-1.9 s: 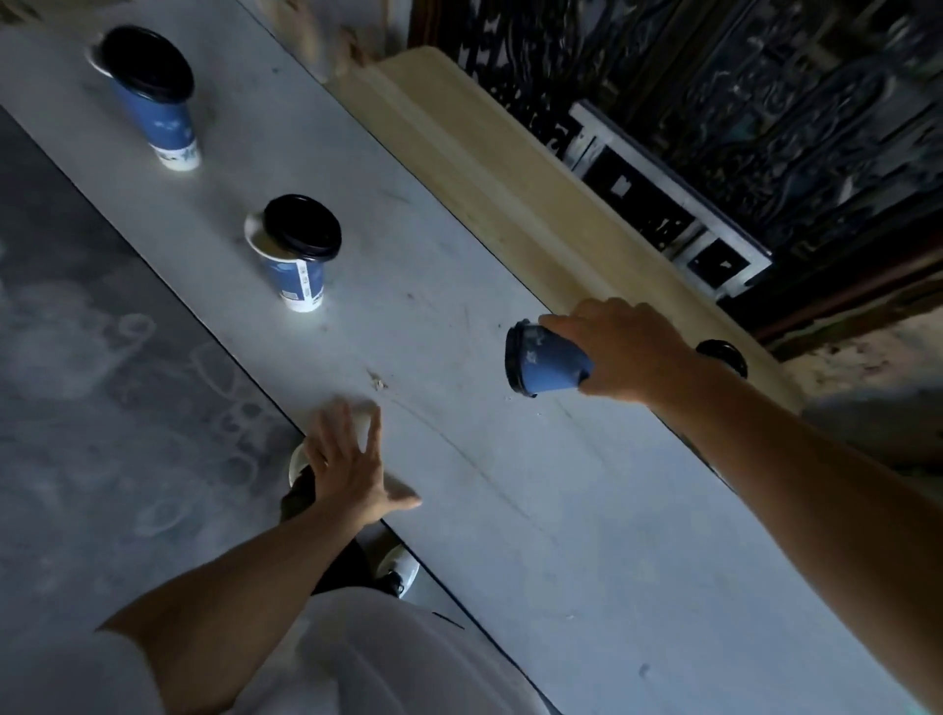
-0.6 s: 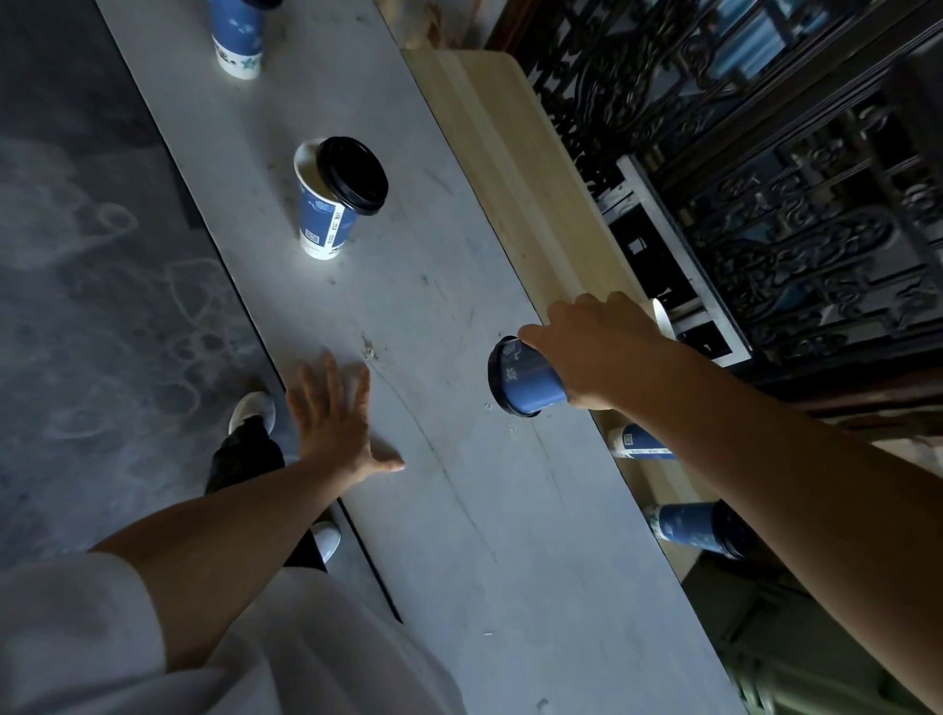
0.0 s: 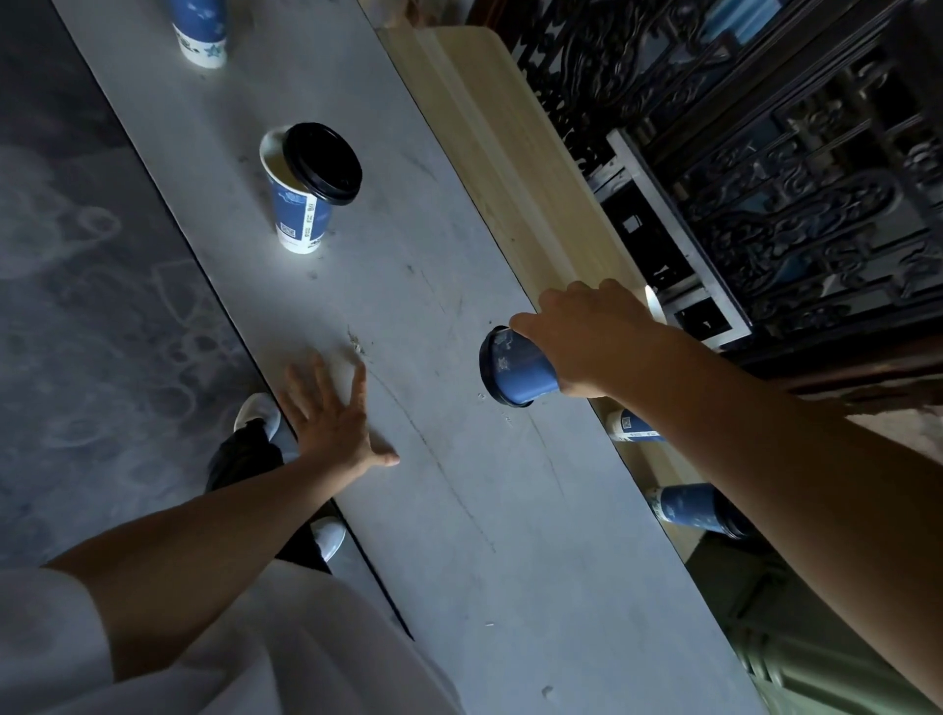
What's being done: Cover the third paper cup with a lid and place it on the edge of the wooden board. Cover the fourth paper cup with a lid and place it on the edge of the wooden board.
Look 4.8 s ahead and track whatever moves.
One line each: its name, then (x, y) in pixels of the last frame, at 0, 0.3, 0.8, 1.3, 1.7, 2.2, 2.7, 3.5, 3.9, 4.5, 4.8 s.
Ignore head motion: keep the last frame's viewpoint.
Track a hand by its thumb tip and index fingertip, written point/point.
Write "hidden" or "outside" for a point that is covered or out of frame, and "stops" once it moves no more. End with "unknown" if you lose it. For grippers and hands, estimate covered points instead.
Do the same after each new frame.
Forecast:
blue paper cup with black lid: (536, 363) (561, 356) (603, 307) (594, 318) stops
black plastic lid: (323, 162) (323, 162) (323, 162) (323, 162) (323, 162) (323, 162) (323, 162) (323, 162) (328, 175) (304, 173) (309, 196)
left hand: (407, 453)/(353, 356) (445, 446)/(417, 357) (467, 427)/(479, 352) (479, 393)/(485, 344) (477, 395)/(483, 346) (430, 426)/(444, 372) (290, 396)/(324, 366) (245, 199)/(264, 159) (273, 197)/(324, 159) (245, 181)/(300, 178) (280, 141)/(291, 170)
right hand: (559, 364)/(523, 320) (584, 366)/(554, 322) (586, 299)/(611, 306) (569, 318)/(609, 328) (559, 336)/(603, 342) (465, 441)/(478, 423) (363, 415)/(381, 410) (361, 186)/(378, 183) (289, 163)/(342, 136) (248, 180)/(331, 124) (332, 185)/(325, 181)

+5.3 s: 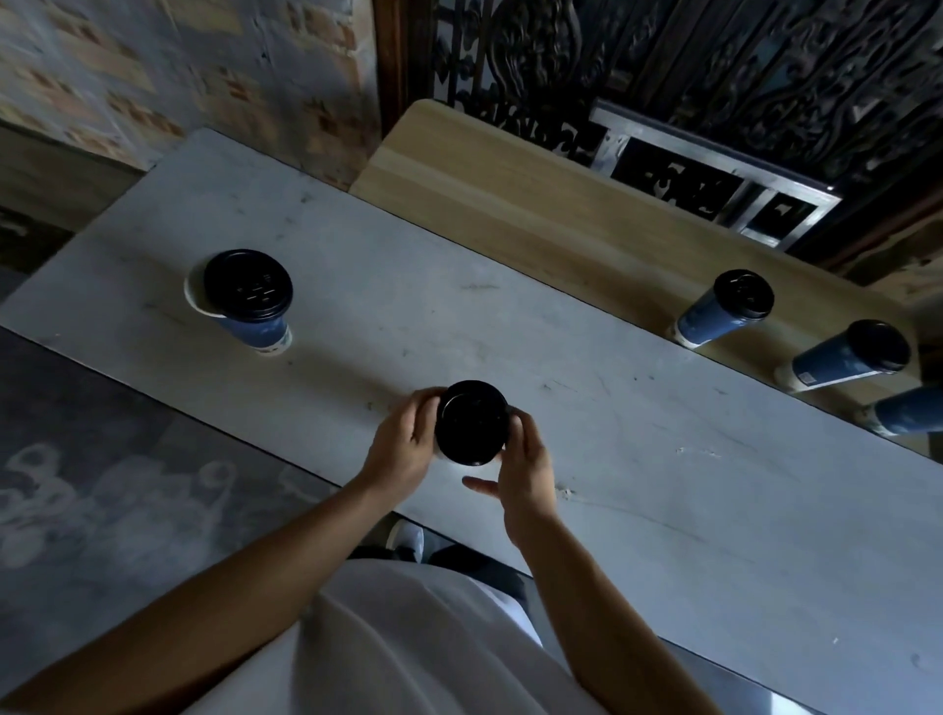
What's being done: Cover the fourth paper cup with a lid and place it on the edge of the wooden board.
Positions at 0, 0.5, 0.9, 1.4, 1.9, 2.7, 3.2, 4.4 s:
blue paper cup: (469, 432) (472, 437) (465, 431) (467, 434) (478, 446) (463, 425) (537, 352) (548, 330)
black plastic lid: (473, 422) (475, 429) (467, 421) (469, 423) (482, 437) (449, 395) (488, 358) (498, 349)
left hand: (432, 400)/(443, 391) (444, 384)/(449, 399) (431, 390)/(448, 388) (436, 395)/(438, 398) (445, 395)/(440, 416) (413, 387)/(431, 397) (456, 435)/(432, 405) (464, 477)/(452, 418)
right hand: (508, 415)/(488, 409) (515, 417)/(489, 413) (506, 415)/(487, 415) (514, 409)/(492, 401) (523, 421)/(496, 414) (452, 435)/(473, 378) (541, 372)/(513, 318) (570, 336)/(546, 301)

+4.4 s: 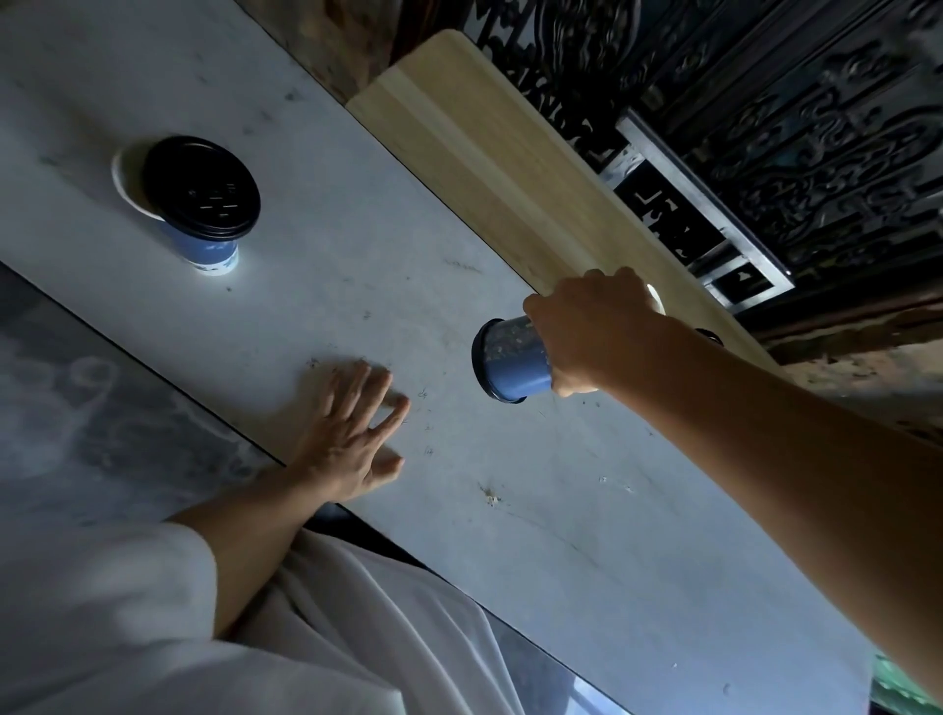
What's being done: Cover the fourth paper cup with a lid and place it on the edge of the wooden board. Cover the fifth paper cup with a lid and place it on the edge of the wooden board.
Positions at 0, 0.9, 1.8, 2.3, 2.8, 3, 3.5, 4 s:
blue paper cup: (542, 352) (625, 248) (587, 281) stops
black plastic lid: (489, 361) (631, 168) (612, 262) stops
blue paper cup: (197, 229) (197, 229) (197, 229) (197, 229) (197, 229) (197, 229) (207, 213) (216, 240)
black plastic lid: (202, 187) (202, 187) (202, 187) (202, 187) (202, 187) (202, 187) (222, 202) (209, 216)
left hand: (397, 461)/(399, 398) (482, 395)/(462, 352) (530, 367)/(515, 322) (491, 373)/(486, 339) (200, 395)/(218, 352) (155, 327)/(149, 271) (209, 260)/(196, 178) (204, 267)/(222, 197)
right hand: (564, 367)/(548, 321) (600, 258)/(604, 250) (564, 300)/(590, 271) (561, 338)/(582, 321) (290, 369)/(319, 338) (282, 231)/(316, 199) (199, 226)/(224, 149) (178, 231)/(188, 160)

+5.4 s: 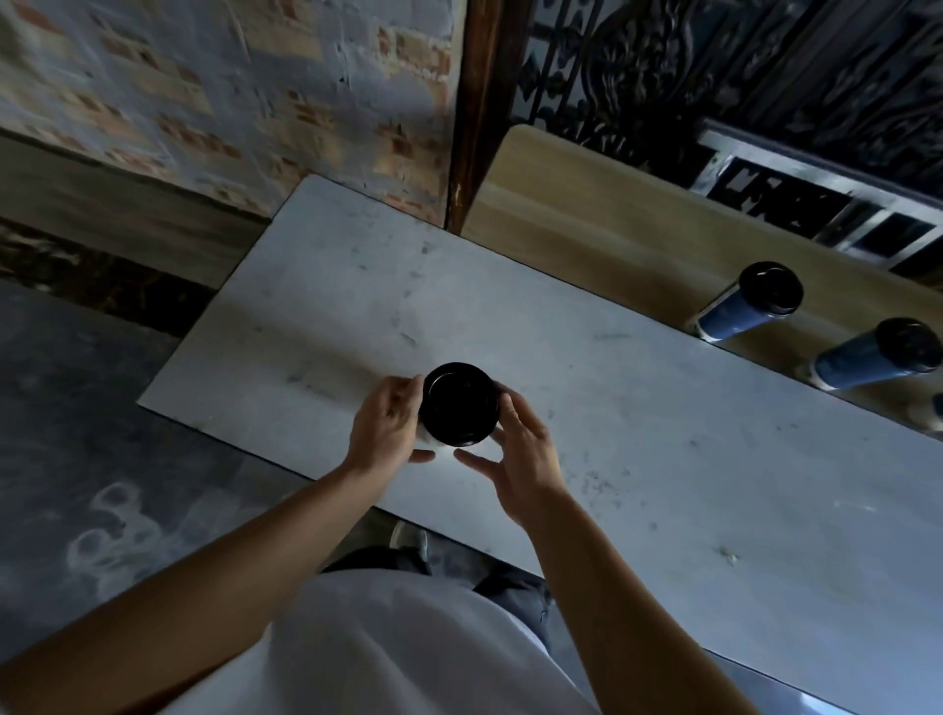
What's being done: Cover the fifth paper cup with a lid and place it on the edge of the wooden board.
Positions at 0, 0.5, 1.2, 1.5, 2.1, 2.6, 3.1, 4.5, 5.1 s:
blue paper cup: (452, 417) (443, 419) (453, 415) (456, 418) (458, 410) (469, 411) (464, 408) (613, 306) (624, 296)
black plastic lid: (458, 404) (445, 407) (455, 403) (459, 405) (462, 396) (474, 400) (470, 380) (581, 341) (593, 330)
left hand: (417, 376)/(422, 384) (399, 393)/(417, 390) (414, 392)/(429, 383) (418, 385)/(424, 387) (422, 397)/(428, 419) (448, 415)/(444, 390) (481, 424)/(438, 393) (520, 458)/(479, 425) (528, 462)/(481, 434)
right hand: (499, 398)/(479, 386) (485, 413)/(465, 399) (495, 410)/(482, 393) (501, 384)/(480, 380) (506, 382)/(482, 373) (518, 392)/(491, 383) (510, 351)/(482, 357) (650, 334)/(594, 303) (662, 311)/(623, 288)

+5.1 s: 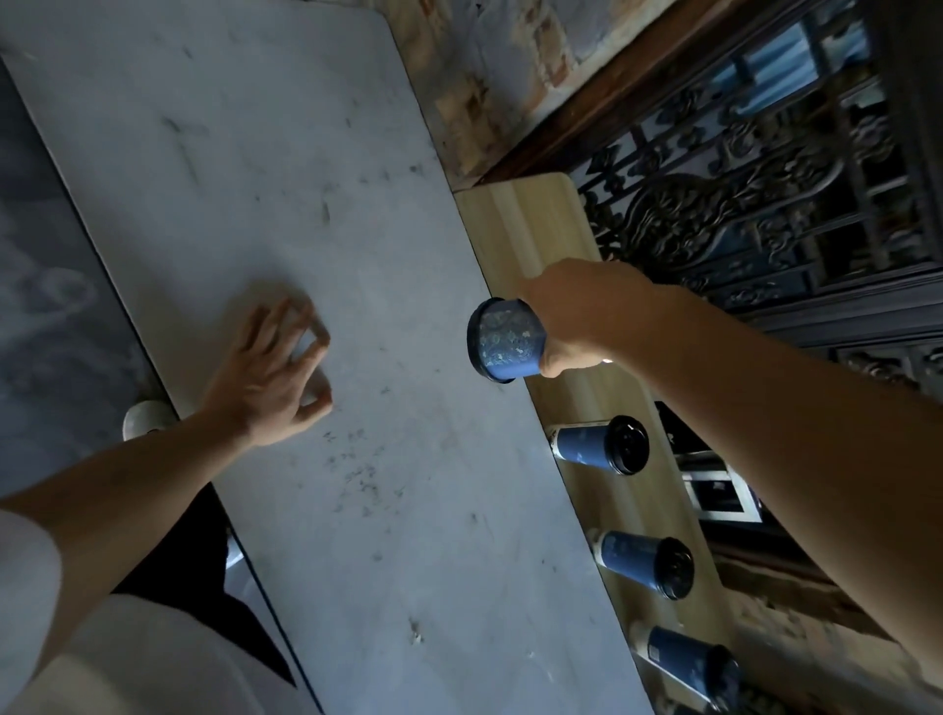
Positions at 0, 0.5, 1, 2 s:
blue paper cup: (530, 336) (552, 360) (621, 255) (555, 336)
black plastic lid: (483, 341) (504, 357) (628, 187) (572, 341)
left hand: (326, 409)/(309, 351) (329, 401)/(314, 342) (439, 351)/(421, 325) (481, 357)/(489, 323)
right hand: (549, 359)/(536, 319) (565, 385)/(559, 331) (600, 267)/(620, 245) (531, 341)/(580, 343)

